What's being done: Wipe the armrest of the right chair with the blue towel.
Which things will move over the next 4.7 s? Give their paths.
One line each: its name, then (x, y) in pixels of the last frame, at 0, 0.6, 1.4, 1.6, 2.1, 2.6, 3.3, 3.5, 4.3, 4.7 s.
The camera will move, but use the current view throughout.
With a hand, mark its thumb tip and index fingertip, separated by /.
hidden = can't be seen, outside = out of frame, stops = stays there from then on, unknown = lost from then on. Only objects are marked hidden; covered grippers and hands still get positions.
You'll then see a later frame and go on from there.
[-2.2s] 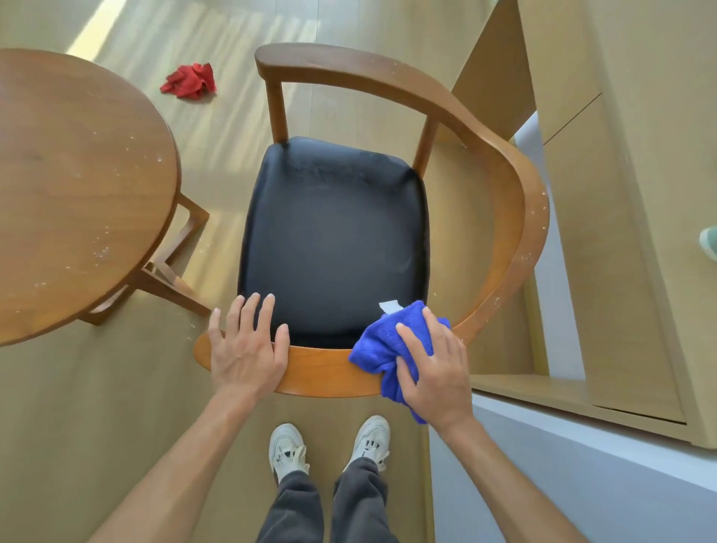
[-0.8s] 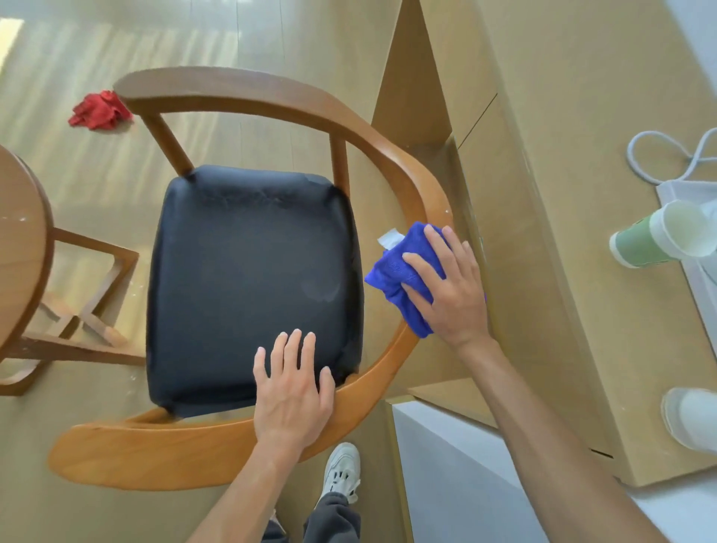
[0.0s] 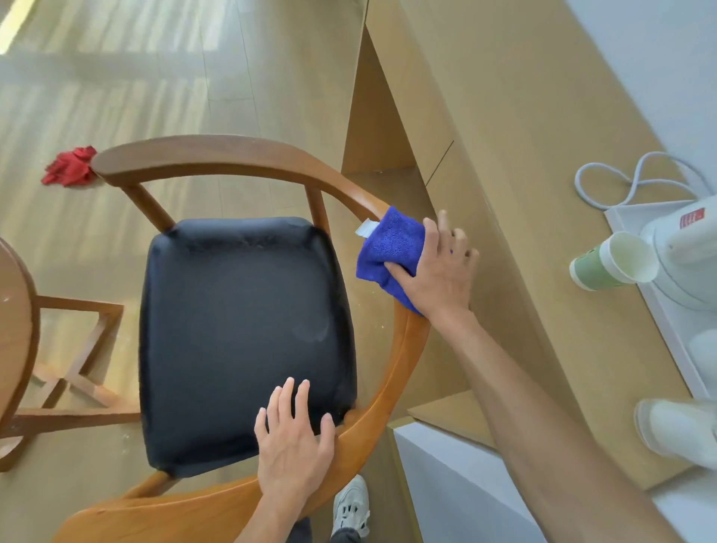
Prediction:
blue towel: (399, 255) (411, 251) (351, 203) (351, 197) (206, 151) (201, 152) (222, 152) (150, 154) (109, 167) (186, 153)
left hand: (325, 413)/(306, 387) (397, 258)/(412, 230) (361, 179)/(361, 163) (374, 182)/(369, 174) (216, 128)/(202, 117) (217, 136)/(205, 115) (244, 137)/(237, 126) (167, 139)/(155, 126) (110, 149)/(94, 136) (199, 144)/(190, 126)
right hand: (393, 262)/(427, 224) (415, 272)/(420, 220) (395, 235)/(419, 223) (383, 214)/(392, 204) (354, 203)/(376, 186) (265, 180)/(273, 138) (248, 169)/(272, 132) (244, 170)/(268, 129) (252, 146)/(268, 135) (259, 144)/(268, 133)

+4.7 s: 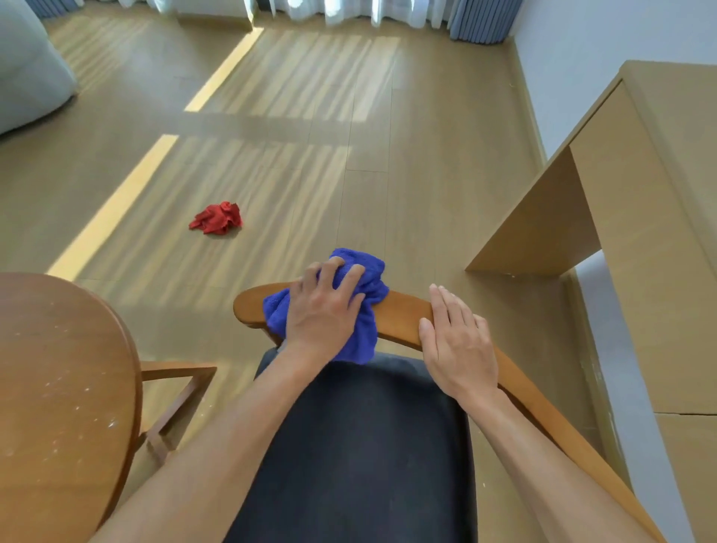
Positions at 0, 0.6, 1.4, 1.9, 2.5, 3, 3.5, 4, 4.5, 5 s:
blue towel: (334, 306) (449, 340) (459, 348) (484, 360) (546, 421) (523, 401) (612, 517) outside outside outside
left hand: (351, 296)/(348, 274) (476, 340)/(479, 322) (485, 348)/(489, 328) (520, 358)/(515, 341) (476, 365)/(484, 327) (396, 316)/(385, 277) (479, 357)/(456, 306) (595, 450)/(563, 386) (624, 472)/(592, 412) (629, 478)/(598, 417)
right hand: (427, 318)/(436, 292) (529, 363)/(519, 390) (564, 374)/(534, 356) (603, 413)/(566, 391) (526, 410)/(580, 372) (495, 389)/(528, 359) (575, 470)/(609, 442) outside outside outside

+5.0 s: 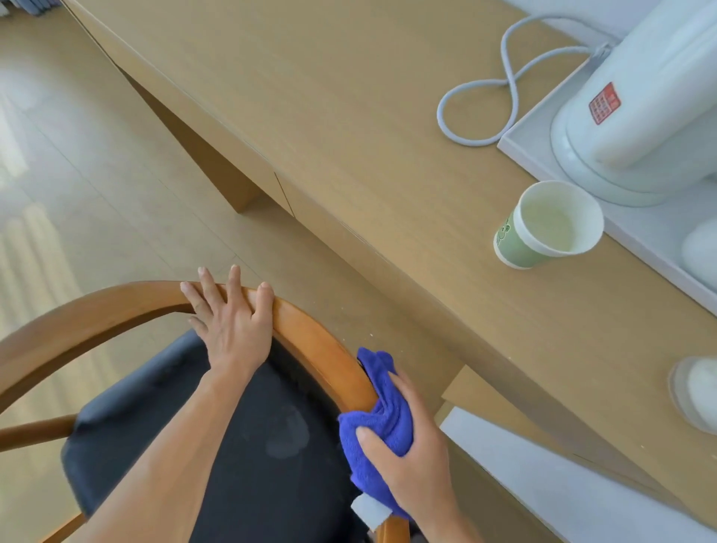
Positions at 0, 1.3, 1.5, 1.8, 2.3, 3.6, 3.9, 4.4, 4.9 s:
blue towel: (379, 431) outside outside outside outside outside hidden hidden hidden
left hand: (264, 284)/(237, 263) (396, 423)/(359, 367) (394, 428)/(360, 373) (402, 532)/(395, 474) outside/(388, 529) outside unknown
right hand: (363, 430)/(379, 368) (379, 540)/(422, 493) outside outside outside outside unknown

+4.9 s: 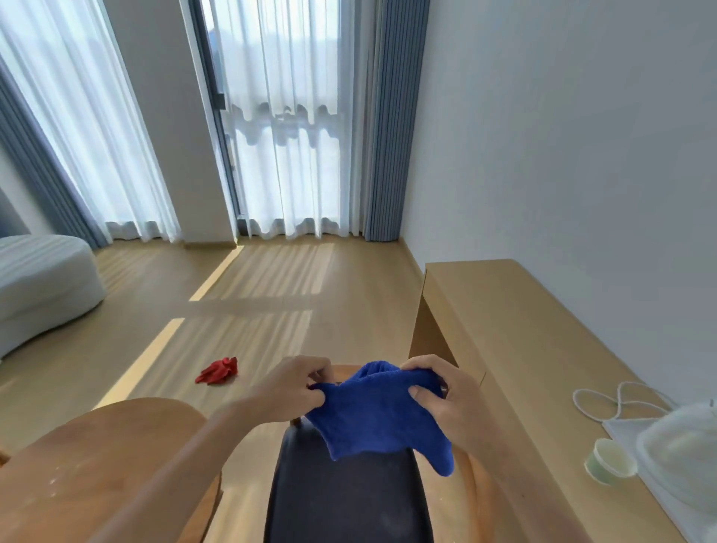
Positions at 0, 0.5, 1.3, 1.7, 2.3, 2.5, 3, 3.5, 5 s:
blue towel: (381, 414) (372, 403) (325, 383) (332, 389) (373, 433) (382, 439) (392, 427) (387, 412) (383, 410)
left hand: (311, 395)/(325, 393) (328, 347)/(327, 352) (232, 328)/(242, 334) (229, 346)/(239, 351) (352, 404)/(357, 410) (365, 397)/(370, 411) (355, 409)/(380, 401) (348, 394)/(357, 390) (377, 392)/(371, 372)
right hand: (416, 389)/(400, 373) (413, 385)/(427, 388) (415, 383)/(407, 385) (422, 366)/(423, 381) (382, 391)/(375, 397) (383, 389)/(373, 391) (401, 401)/(378, 384) (437, 384)/(413, 376) (388, 419)/(395, 396)

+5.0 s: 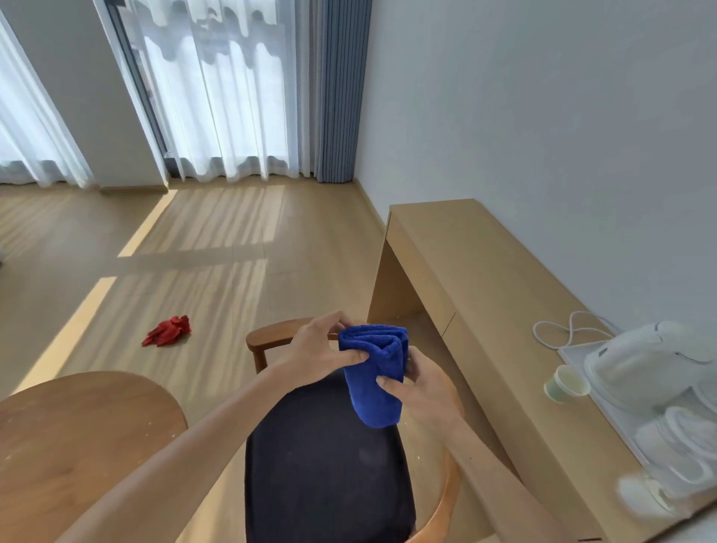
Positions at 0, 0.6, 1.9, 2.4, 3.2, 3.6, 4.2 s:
blue towel: (374, 372) (388, 437) (360, 450) (362, 447) (341, 441) (311, 525) outside
left hand: (367, 354)/(359, 334) (305, 428)/(296, 414) (283, 442)/(280, 424) (286, 433)/(282, 419) (280, 432)/(282, 417) (269, 442)/(280, 420) (260, 424)/(265, 405)
right hand: (379, 380)/(384, 355) (386, 428)/(390, 430) (351, 456)/(353, 435) (354, 455)/(353, 432) (341, 443)/(329, 427) (312, 516)/(292, 514) outside

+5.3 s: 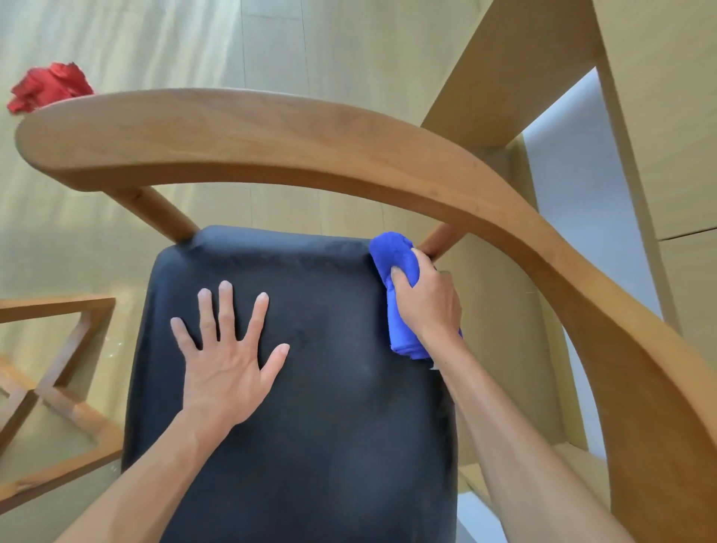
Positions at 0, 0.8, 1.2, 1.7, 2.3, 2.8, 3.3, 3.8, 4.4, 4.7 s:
blue towel: (406, 297) (410, 295) (434, 303) (414, 296) (138, 248) (349, 282) (251, 278) (229, 542) outside outside
left hand: (281, 343)/(254, 297) (283, 342)/(254, 294) (282, 344)/(255, 296) (281, 345)/(259, 296) (224, 366)/(201, 330) (224, 366)/(200, 325) (226, 364)/(202, 325) (194, 357)/(199, 321) (158, 384)/(171, 353) (94, 453)/(109, 411)
right hand: (398, 265)/(406, 248) (404, 270)/(427, 246) (422, 291)/(442, 259) (401, 278)/(422, 250) (137, 186)/(155, 171) (336, 266)/(343, 228) (230, 262)/(227, 223) outside/(205, 528) outside outside

